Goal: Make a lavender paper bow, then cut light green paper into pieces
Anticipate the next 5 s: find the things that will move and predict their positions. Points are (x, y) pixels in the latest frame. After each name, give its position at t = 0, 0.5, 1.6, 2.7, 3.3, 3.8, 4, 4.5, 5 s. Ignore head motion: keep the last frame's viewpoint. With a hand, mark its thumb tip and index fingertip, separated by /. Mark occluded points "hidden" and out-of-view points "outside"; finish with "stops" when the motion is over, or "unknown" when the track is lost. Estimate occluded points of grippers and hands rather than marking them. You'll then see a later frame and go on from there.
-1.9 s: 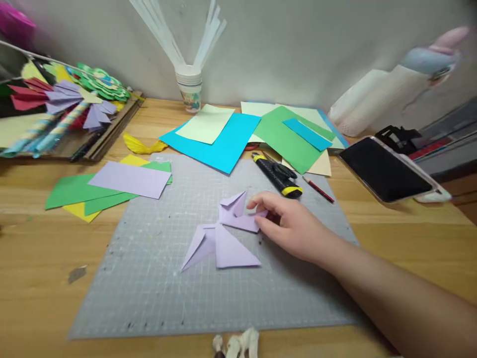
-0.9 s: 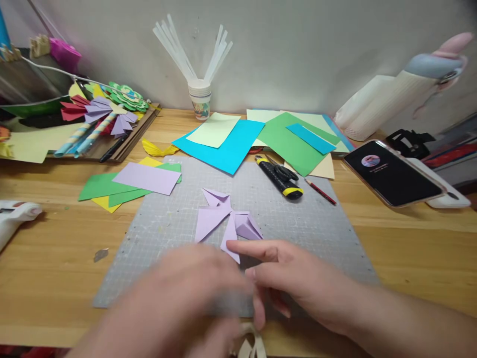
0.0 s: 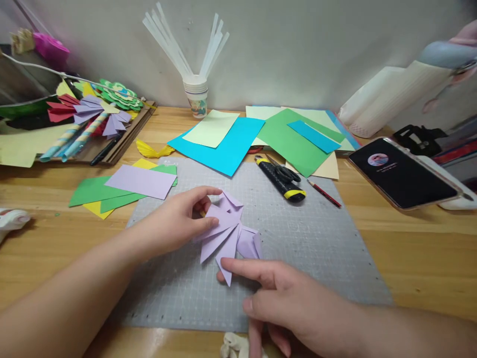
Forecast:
left hand: (221, 217)/(223, 196) (219, 215)/(219, 205) (221, 238)/(222, 224) (218, 234)/(224, 233) (221, 227)/(233, 227) (218, 231)/(235, 232) (216, 224)/(232, 232) (225, 223)/(227, 231) (225, 218)/(218, 226)
right hand: (244, 309)/(221, 264) (241, 304)/(218, 257) (252, 230)/(238, 227) (250, 231)/(237, 230) (250, 229)/(236, 231) (248, 233)/(240, 238) (247, 233)/(236, 233) (247, 233)/(234, 234) (253, 228)/(242, 233)

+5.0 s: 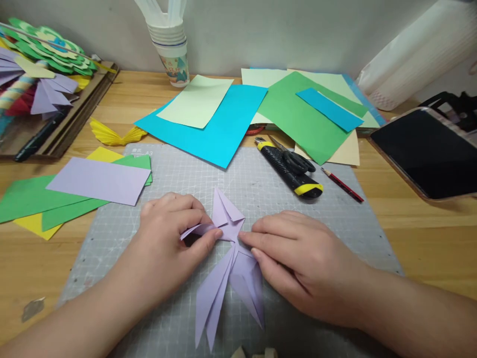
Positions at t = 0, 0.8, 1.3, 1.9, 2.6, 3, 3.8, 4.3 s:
left hand: (219, 230)/(210, 238) (207, 221)/(198, 228) (205, 220)/(196, 225) (203, 219)/(192, 231) (207, 230)/(207, 197) (183, 229)/(192, 199) (185, 229)/(195, 213) (215, 278)/(230, 279)
right hand: (258, 248)/(243, 250) (247, 259)/(235, 253) (255, 258)/(235, 246) (243, 260)/(226, 247) (242, 262)/(228, 249) (246, 259)/(227, 251) (247, 265)/(230, 249) (252, 256)/(233, 254)

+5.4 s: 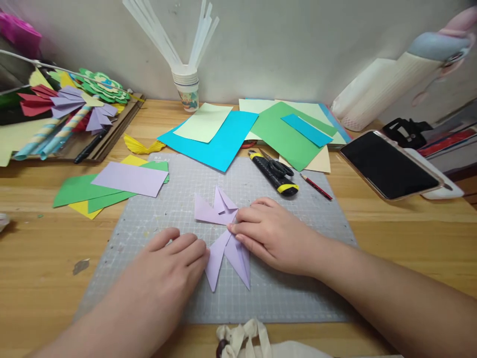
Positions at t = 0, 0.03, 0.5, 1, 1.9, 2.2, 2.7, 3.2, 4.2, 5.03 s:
left hand: (188, 273)/(205, 273) (185, 276)/(203, 275) (205, 218)/(211, 189) (194, 234)/(179, 236) (222, 254)/(222, 262) (220, 238)/(228, 239) (218, 239)/(234, 226) (212, 242)/(232, 232) (227, 221)/(227, 225) (228, 218)/(223, 224)
right hand: (238, 238)/(231, 237) (237, 238)/(231, 237) (237, 244)/(229, 237) (263, 213)/(245, 196) (247, 230)/(238, 224) (246, 232)/(239, 228) (249, 237)/(238, 233) (248, 229)/(242, 236) (240, 222)/(242, 230) (244, 217)/(247, 224)

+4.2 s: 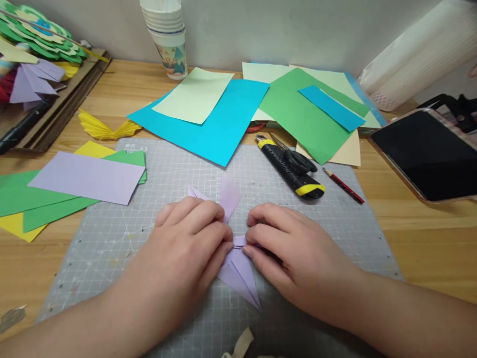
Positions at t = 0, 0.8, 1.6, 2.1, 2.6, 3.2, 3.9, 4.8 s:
lavender folded paper bow: (235, 241) (236, 244) (224, 237) stops
left hand: (230, 241)/(230, 246) (231, 237)/(225, 243) (194, 282)/(230, 252) unknown
right hand: (249, 242)/(250, 251) (252, 233)/(258, 242) (251, 232)/(256, 243) (252, 231)/(255, 242) stops

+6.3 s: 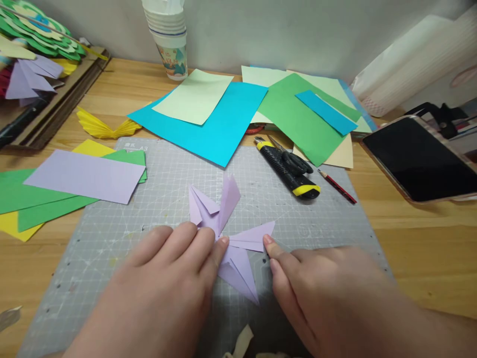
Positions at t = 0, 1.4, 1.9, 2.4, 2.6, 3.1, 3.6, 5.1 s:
lavender folded paper bow: (229, 237) (215, 215) (193, 221) (214, 231) (222, 235) (223, 235) (223, 236) (223, 241)
left hand: (196, 275)/(223, 253) (198, 263)/(196, 263) (188, 272)/(201, 267) unknown
right hand: (280, 269)/(262, 244) (257, 220)/(249, 215) outside/(204, 310) (253, 255)/(229, 234) (257, 256)/(233, 243) (246, 261)/(223, 240) (248, 261)/(224, 240) (253, 270)/(226, 250)

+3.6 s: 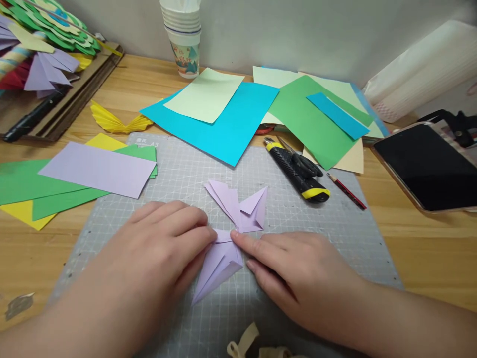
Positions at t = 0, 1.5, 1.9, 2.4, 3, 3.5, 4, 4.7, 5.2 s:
left hand: (206, 245)/(215, 244) (211, 242)/(214, 247) (214, 247)/(215, 252) (218, 239)/(216, 249) (223, 238)/(214, 245) (223, 234)/(215, 246) (224, 234)/(213, 246) (218, 233)/(210, 245) (218, 231)/(212, 243)
right hand: (255, 261)/(231, 239) (261, 270)/(234, 249) (268, 253)/(245, 244) (255, 260)/(236, 250) (259, 258)/(235, 247) (253, 261)/(234, 250) (249, 265)/(230, 246) (247, 270)/(226, 247) (246, 273)/(226, 255)

